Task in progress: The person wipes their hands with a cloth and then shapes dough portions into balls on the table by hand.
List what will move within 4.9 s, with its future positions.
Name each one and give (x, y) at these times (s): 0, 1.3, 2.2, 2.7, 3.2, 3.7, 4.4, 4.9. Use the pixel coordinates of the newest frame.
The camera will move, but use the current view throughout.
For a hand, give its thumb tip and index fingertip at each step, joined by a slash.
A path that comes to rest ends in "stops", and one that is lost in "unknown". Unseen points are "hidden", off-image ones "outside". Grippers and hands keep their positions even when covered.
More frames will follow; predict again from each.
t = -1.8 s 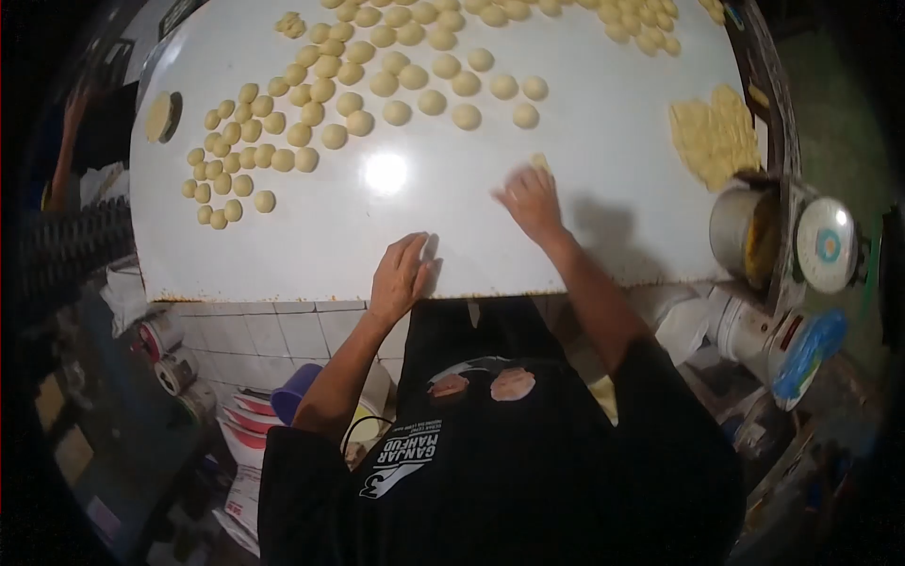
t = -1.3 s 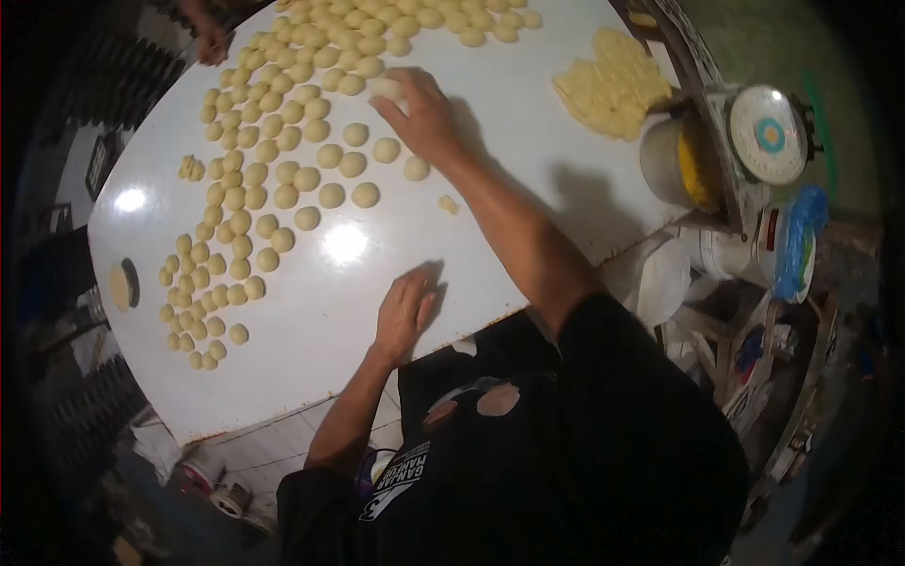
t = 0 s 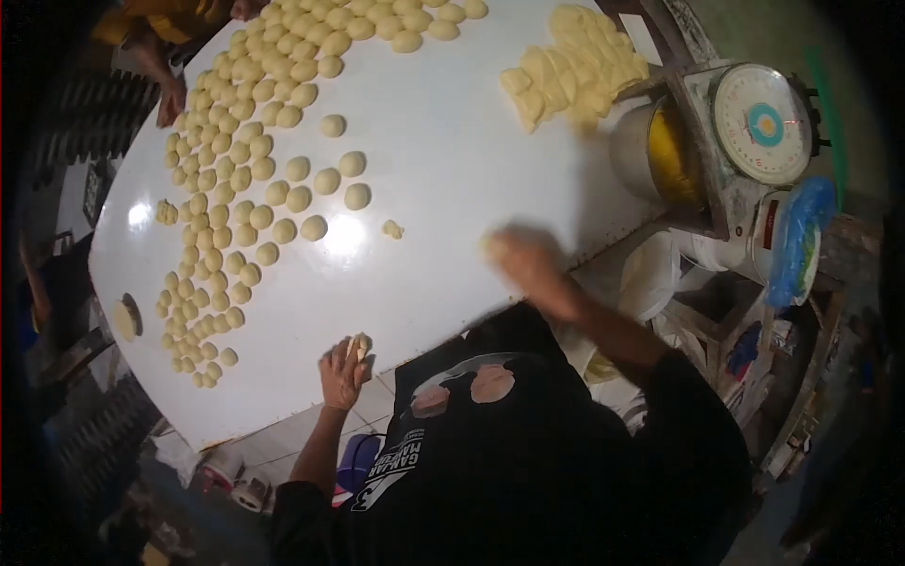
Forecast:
yellow dough ball: (493, 246) hidden (332, 289) (351, 292) (368, 295) (268, 279) hidden hidden
yellow dough ball: (359, 347) hidden (311, 326) (306, 327) (302, 327) (297, 328) (267, 326) (244, 324)
left hand: (364, 357)/(352, 332) (366, 326)/(359, 326) (300, 325)/(291, 313) (316, 324)/(307, 322) (322, 336)/(316, 333) (312, 332)/(303, 324) (314, 365)/(296, 355) (315, 353)/(298, 343)
right hand: (512, 243)/(510, 237) (376, 307)/(379, 298) (331, 303)/(326, 287) (338, 300)/(338, 292) (357, 316)/(356, 308) (278, 294)/(261, 272) (334, 312)/(333, 302) (255, 338)/(240, 317)

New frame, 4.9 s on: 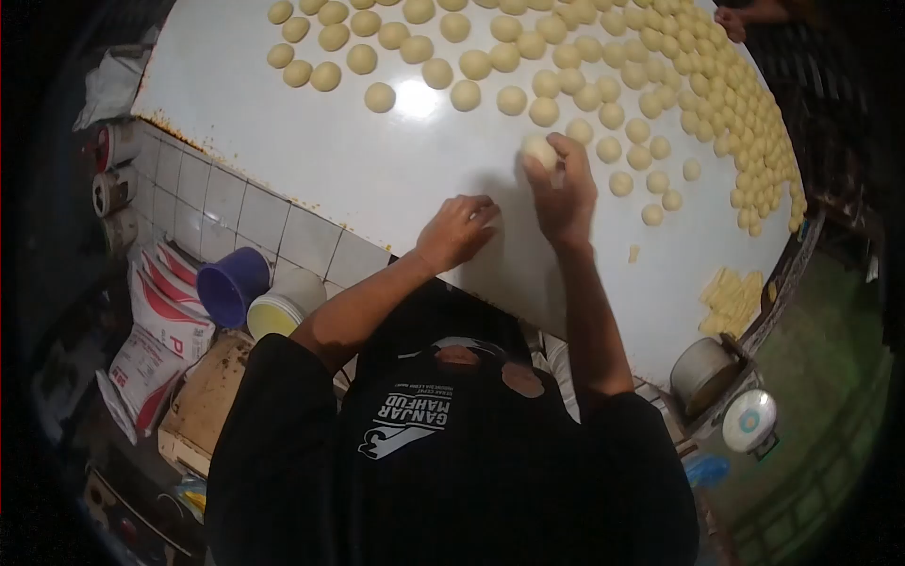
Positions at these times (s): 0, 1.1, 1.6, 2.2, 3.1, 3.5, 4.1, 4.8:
yellow dough ball: hidden (731, 295) (623, 314) hidden hidden (590, 256) (582, 247) (574, 238)
yellow dough ball: hidden (693, 303) (537, 284) hidden hidden (558, 251) hidden hidden
left hand: (488, 232)/(495, 209) (669, 300)/(675, 293) (516, 279)/(513, 253) (524, 282)/(527, 272) (543, 251)/(536, 242) (563, 226)/(551, 199) (512, 242)/(512, 229) (536, 228)/(533, 219)
right hand: (524, 173)/(546, 144) (724, 310)/(730, 308) (624, 314)/(637, 306) (540, 289)/(558, 285) (561, 265)/(574, 263) (580, 259)/(585, 232) (546, 251)/(558, 254) (558, 242)/(572, 247)

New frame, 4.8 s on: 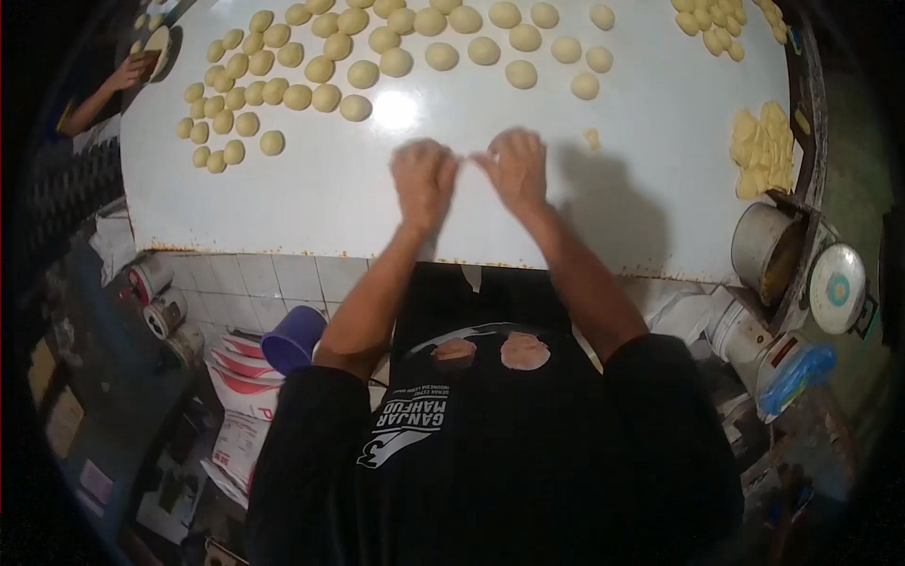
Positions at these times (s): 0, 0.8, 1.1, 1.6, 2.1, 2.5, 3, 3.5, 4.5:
yellow dough ball: hidden (444, 196) (457, 187) (477, 172) (498, 157) (321, 123) (388, 98) stops
left hand: (449, 167)/(441, 161) (420, 209)/(413, 182) (359, 209)/(348, 186) (379, 254)/(370, 233) (376, 244)/(368, 223) (371, 208)/(365, 189) (533, 190)/(544, 169) (753, 139)/(743, 117) (460, 165)/(447, 152)
right hand: (484, 169)/(498, 165) (373, 139)/(386, 107) (431, 188)/(439, 176) (460, 173)/(468, 160) (464, 168)/(468, 157) (275, 148)/(275, 121) (604, 195)/(612, 192) (742, 156)/(754, 151) (489, 172)/(500, 149)

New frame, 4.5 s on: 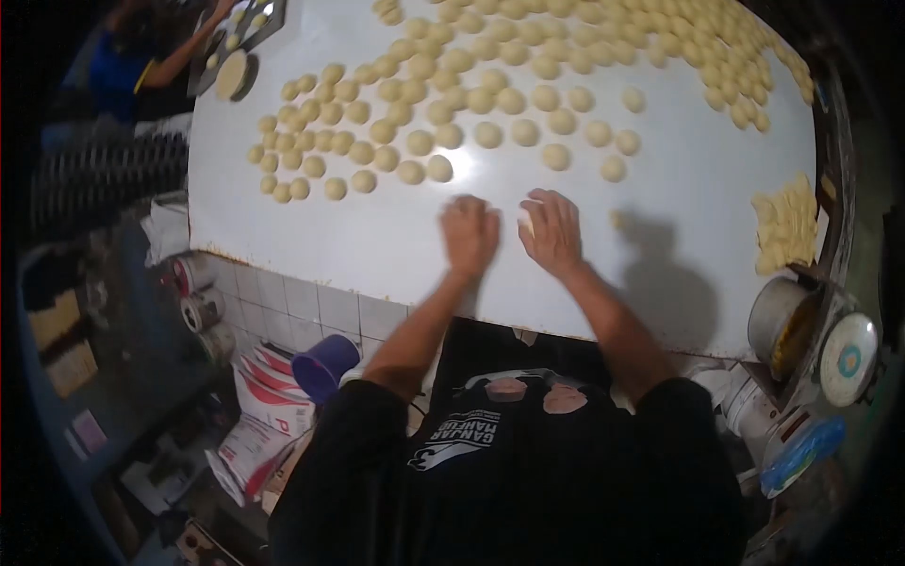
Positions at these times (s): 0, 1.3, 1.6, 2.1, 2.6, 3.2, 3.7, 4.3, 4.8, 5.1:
yellow dough ball: (527, 222) hidden (556, 211) (562, 245) (471, 163) stops
yellow dough ball: hidden hidden hidden hidden hidden hidden (693, 296) (628, 318) (631, 260) (634, 270)
yellow dough ball: hidden hidden hidden hidden hidden hidden hidden (505, 264) (517, 258) (525, 254)
left hand: (496, 236)/(486, 223) (468, 230)/(464, 228) (473, 246)/(466, 242) (467, 252)/(461, 247) (401, 229)/(392, 207) (607, 234)/(599, 197) (696, 283)/(699, 274) (504, 274)/(517, 243) (552, 254)/(550, 241) (539, 248)/(533, 241)
right hand: (521, 245)/(532, 225) (524, 234)/(535, 228) (533, 235)/(544, 230) (543, 257)/(547, 236) (477, 217)/(483, 193) (724, 273)/(736, 280) (703, 300)/(707, 293) (631, 320)/(649, 321) (610, 268)/(637, 258) (613, 273)/(633, 270)

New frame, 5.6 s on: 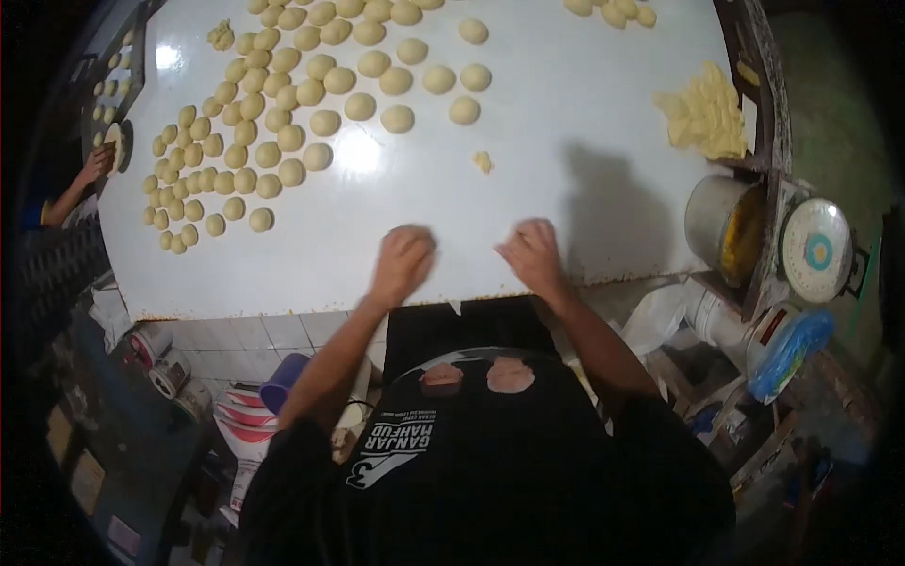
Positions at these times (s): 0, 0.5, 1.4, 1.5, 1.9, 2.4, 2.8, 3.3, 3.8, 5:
yellow dough ball: (528, 195) (530, 183) (512, 164) (414, 129) (344, 147) stops
yellow dough ball: hidden hidden (385, 208) (388, 225) hidden hidden hidden (403, 218) (308, 206) (285, 212)
left hand: (435, 245)/(431, 235) (419, 191)/(411, 188) (382, 228)/(380, 212) (376, 235)/(374, 219) (383, 287)/(362, 249) (368, 309)/(351, 290) (356, 336)/(339, 320) (361, 335)/(349, 316) (290, 292)/(276, 273) (389, 224)/(385, 227)
right hand: (493, 240)/(512, 233) (505, 208)/(521, 203) (491, 176)/(504, 150) (382, 145)/(398, 115) (408, 242)/(404, 227) (383, 234)/(389, 215) (403, 214)/(410, 201) (379, 216)/(372, 190) (287, 246)/(276, 219) (577, 207)/(589, 203)

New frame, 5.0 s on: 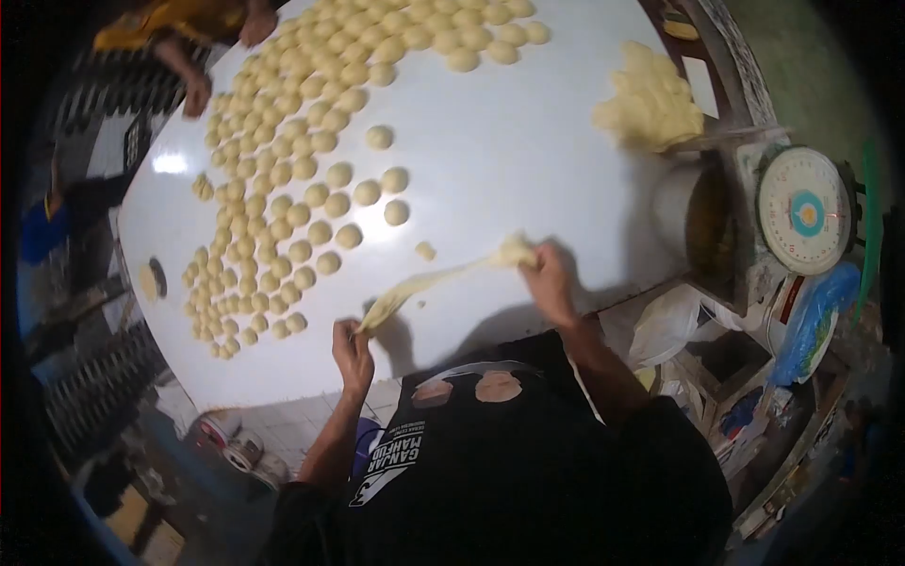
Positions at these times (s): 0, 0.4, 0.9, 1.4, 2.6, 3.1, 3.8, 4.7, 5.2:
yellow dough ball: (515, 253) (462, 291) (500, 294) hidden hidden hidden hidden (369, 263) (369, 263)
yellow dough ball: (382, 307) hidden hidden hidden hidden hidden (365, 311) (424, 318) (460, 321)
left hand: (364, 323)/(363, 325) (388, 335)/(373, 326) (381, 343)/(373, 340) (411, 323)/(402, 317) (386, 299)/(377, 293) (367, 289)/(361, 288) (372, 306)/(361, 293) (339, 356)/(322, 340) (378, 339)/(366, 323)
right hand: (523, 261)/(535, 253) (440, 302)/(450, 287) (466, 305)/(478, 294) (465, 282)/(475, 276) (471, 241)/(487, 240) (483, 221)/(494, 217) (458, 252)/(456, 227) (362, 317)/(363, 311) (458, 316)/(459, 308)

